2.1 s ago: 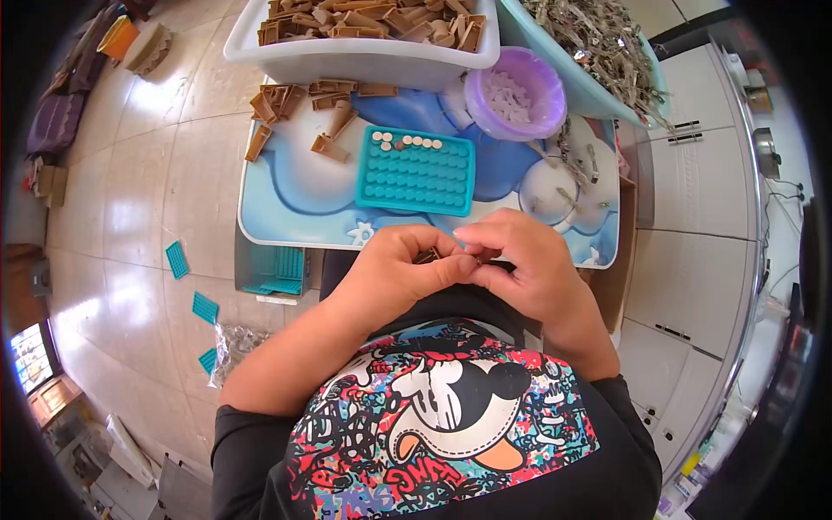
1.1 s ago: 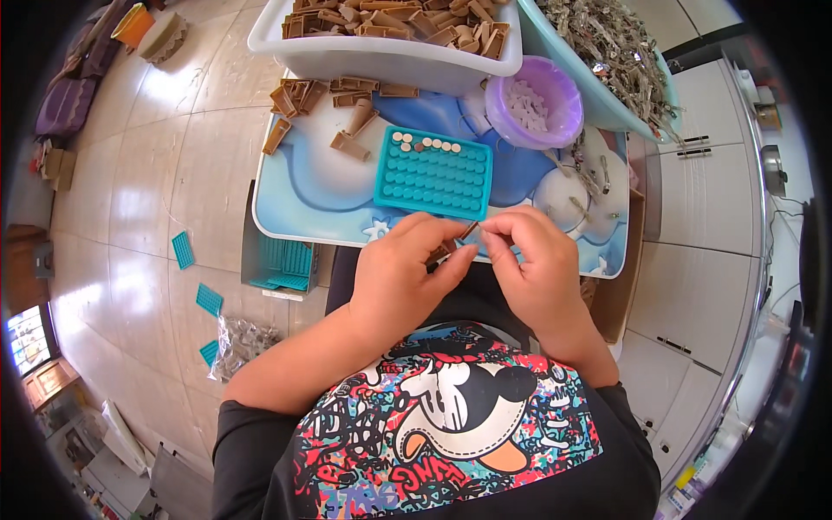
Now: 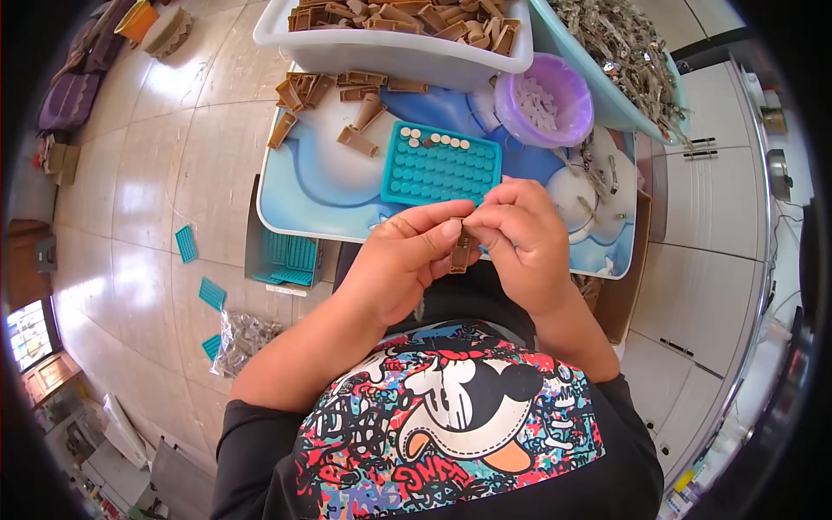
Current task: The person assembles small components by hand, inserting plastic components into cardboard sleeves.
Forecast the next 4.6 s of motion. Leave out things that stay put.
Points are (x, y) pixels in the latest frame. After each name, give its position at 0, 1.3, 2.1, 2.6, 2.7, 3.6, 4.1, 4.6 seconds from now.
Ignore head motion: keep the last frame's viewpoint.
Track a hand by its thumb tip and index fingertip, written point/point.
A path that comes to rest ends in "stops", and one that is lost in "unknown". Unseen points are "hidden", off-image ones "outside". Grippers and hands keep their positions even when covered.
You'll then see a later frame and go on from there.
brown plastic casing half: (460, 250) (429, 212) (422, 214) stops
clear strip with wired circuit: (420, 308) hidden (426, 256) (425, 255) (429, 257) (422, 254) stops
small silver button cell: (464, 144) (464, 144) (464, 144) (455, 167) (431, 189) (418, 191) stops
left hand: (451, 218)/(470, 207) (420, 196)/(419, 181) (411, 202)/(418, 188) stops
right hand: (476, 224)/(482, 219) (446, 249)/(447, 238) (472, 164)/(472, 152) (464, 174)/(470, 164) (445, 194)/(452, 184) (433, 198)/(437, 187) (436, 198)/(435, 186) (459, 145)/(460, 137)

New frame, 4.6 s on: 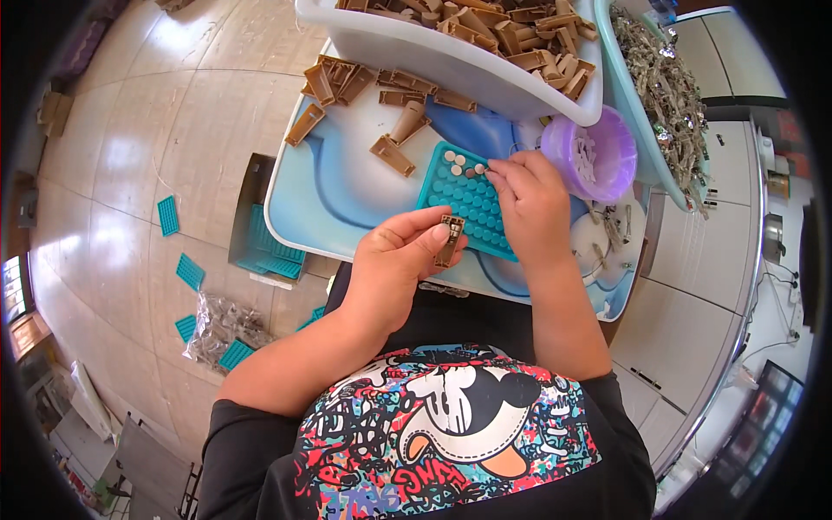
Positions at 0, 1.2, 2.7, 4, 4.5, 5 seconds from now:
brown plastic casing half: (449, 240) (400, 244) (461, 274) (491, 266) (477, 268) (479, 267)
brown plastic casing half: (393, 155) (393, 155) (469, 273) (494, 264) (479, 266) (482, 266)
clear strip with wired circuit: (445, 289) (422, 287) hidden (477, 331) (465, 316) (465, 317)
left hand: (440, 225)/(447, 212) (399, 219)/(406, 210) (449, 242)/(484, 231) (495, 280)/(504, 239) (478, 251)/(491, 236) (480, 249)/(492, 237)
right hand: (496, 177)/(501, 169) (423, 177)/(435, 163) (461, 305)/(486, 240) (556, 212)/(558, 196) (583, 149)/(581, 142) (612, 157)/(607, 153)

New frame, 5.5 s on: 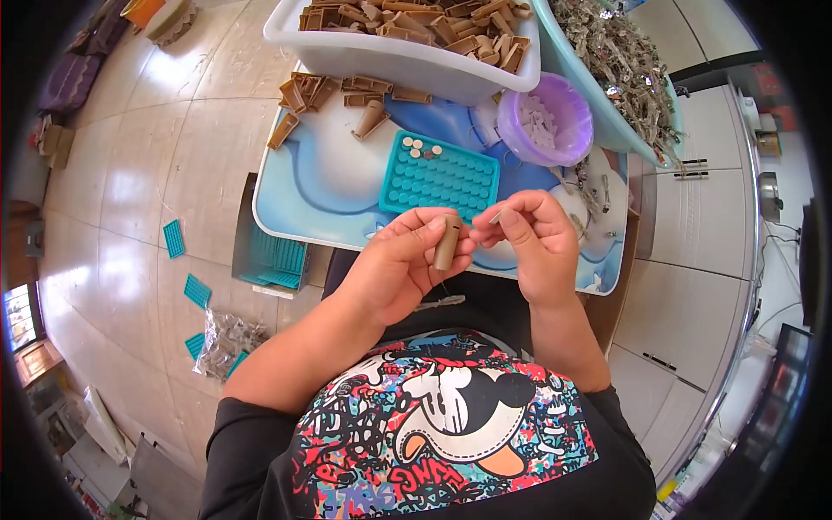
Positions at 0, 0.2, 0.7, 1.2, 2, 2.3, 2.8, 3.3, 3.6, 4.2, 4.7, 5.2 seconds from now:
brown plastic casing half: (445, 243) (447, 245) (447, 250) (450, 251) (450, 254) (449, 254) (476, 269) (673, 293) hidden hidden hidden hidden
brown plastic casing half: (447, 243) (450, 245) (450, 250) (452, 251) (453, 254) (452, 253) (476, 269) (673, 293) hidden hidden hidden hidden
brown plastic casing half: (283, 130) (283, 130) (283, 130) (283, 130) (283, 130) (283, 130) (283, 130) hidden hidden hidden (317, 114) hidden
clear strip with wired circuit: (443, 302) (449, 284) (437, 310) (457, 281) (447, 301) (442, 297) (421, 309) (661, 355) hidden hidden hidden hidden
clear strip with wired circuit: (577, 225) (577, 225) (577, 225) (577, 225) (577, 225) (577, 225) (577, 225) (577, 225) (577, 225) (577, 225) (538, 265) (478, 321)
small translucent plastic tab: (495, 218) (487, 223) (475, 230) (466, 235) (463, 239) hidden hidden hidden hidden hidden hidden hidden
left hand: (436, 218)/(453, 216) (436, 221)/(453, 217) (438, 224)/(449, 218) (441, 224)/(457, 218) (444, 226)/(461, 223) (442, 226)/(458, 226) (400, 197)/(408, 203) (290, 88)/(301, 82) (316, 97)/(299, 93) (312, 89)/(305, 92) (312, 98)/(315, 84) (471, 225)/(484, 223)
right hand: (511, 213)/(501, 211) (496, 224)/(496, 220) (480, 236)/(486, 230) (475, 236)/(483, 234) (467, 238)/(476, 235) (468, 241)/(475, 237) (504, 273)/(494, 231) (686, 283)/(673, 272) (651, 300)/(641, 298) (627, 263)/(629, 260) (558, 234)/(552, 220) (534, 261)/(545, 213)

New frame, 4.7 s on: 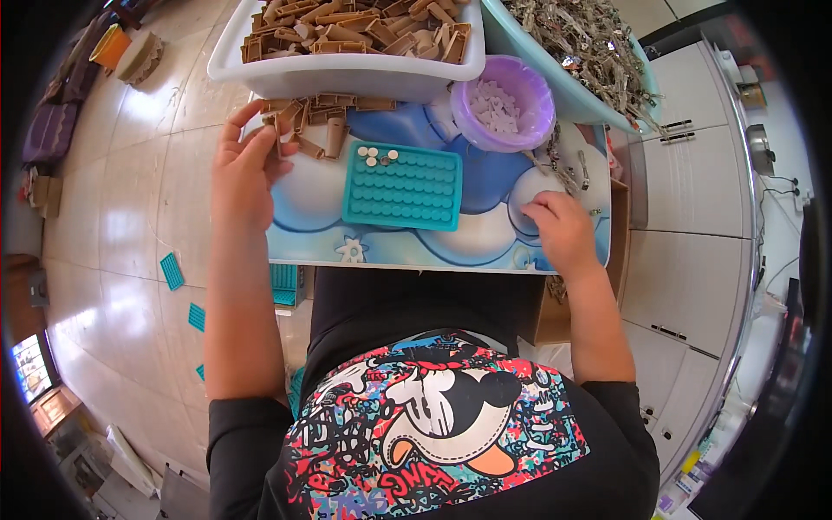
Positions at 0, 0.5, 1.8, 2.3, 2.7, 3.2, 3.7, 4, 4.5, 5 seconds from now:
brown plastic casing half: (272, 140) hidden (410, 250) (406, 251) (416, 254) (415, 253) (413, 258) (400, 244) (383, 228) (387, 226)
clear strip with wired circuit: (514, 255) (452, 322) (394, 330) (402, 322) (410, 315) (410, 313) (401, 314) (403, 295) (419, 281) (404, 276)
left hand: (264, 126)/(267, 110) (427, 227)/(442, 223) (405, 235)/(412, 215) (402, 238)/(404, 218) (403, 240)/(416, 220) (399, 237)/(416, 218) (397, 231)/(416, 221) (390, 226)/(398, 217) (373, 219)/(371, 200) (378, 218)/(377, 204)
right hand: (536, 218)/(528, 205) (504, 254)/(508, 203) (420, 255)/(427, 250) (418, 261)/(425, 258) (427, 239)/(435, 233) (428, 229)/(435, 226) (424, 235)/(431, 229) (412, 251)/(427, 232) (408, 266)/(417, 241) (401, 264)/(400, 251)

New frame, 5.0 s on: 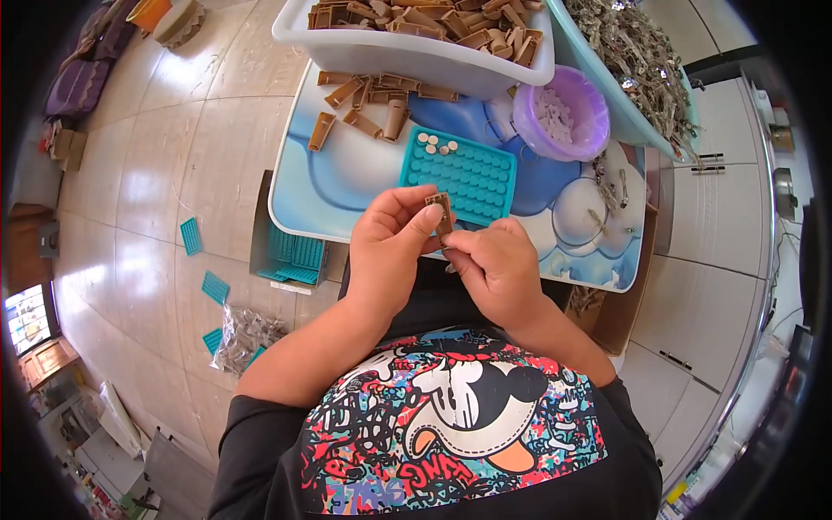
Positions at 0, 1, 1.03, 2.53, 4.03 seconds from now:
brown plastic casing half: (439, 216) (419, 215) (419, 215) (419, 215) (385, 215)
clear strip with wired circuit: (451, 268) (416, 260) (416, 261) (416, 261) (398, 259)
small silver button cell: (452, 146) (420, 202) (419, 203) (420, 201) hidden
small silver button cell: (430, 148) (430, 148) (430, 148) (429, 166) hidden
left hand: (432, 206)/(431, 192) (405, 200)/(417, 188) (405, 200)/(417, 188) (405, 198)/(418, 189) (377, 188)/(392, 181)
right hand: (448, 255)/(451, 242) (435, 205)/(440, 195) (434, 208)/(438, 197) (440, 170)/(441, 162) (403, 131)/(398, 97)

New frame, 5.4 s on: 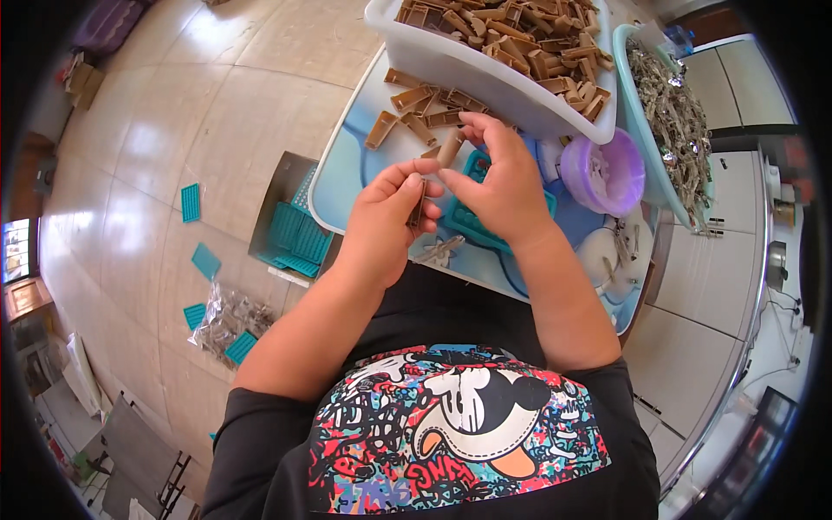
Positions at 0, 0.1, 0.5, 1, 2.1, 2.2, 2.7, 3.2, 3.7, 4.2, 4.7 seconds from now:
brown plastic casing half: (416, 204) (411, 199) (421, 208) (441, 223) (461, 220) (465, 224) (500, 243) (500, 263) (488, 270) (497, 268) (501, 262)
brown plastic casing half: (450, 148) (447, 150) (437, 210) (447, 224) (465, 219) (469, 224) (504, 239) (504, 260) (492, 271) (502, 269) (506, 263)
clear strip with wired circuit: (439, 250) (438, 248) (436, 256) hidden hidden hidden (475, 282) (472, 291) (470, 300) stops
left hand: (416, 177)/(431, 166) (412, 174)/(427, 163) (380, 159)/(432, 164) (406, 174)/(450, 178) (467, 235)/(459, 182) (468, 244)/(457, 181) (487, 258)/(484, 234) (501, 265)/(509, 240) (496, 249)/(510, 241) (501, 247)/(516, 244) (503, 237)/(518, 238)
right hand: (447, 174)/(467, 120) (445, 173)/(469, 120) (448, 238)/(451, 176) (461, 250)/(460, 190) (467, 254)/(478, 190) (471, 257)/(480, 196) (520, 250)/(514, 223) (541, 238)/(538, 218) (593, 154)/(596, 151) (615, 166)/(613, 156) (616, 169)/(617, 165)

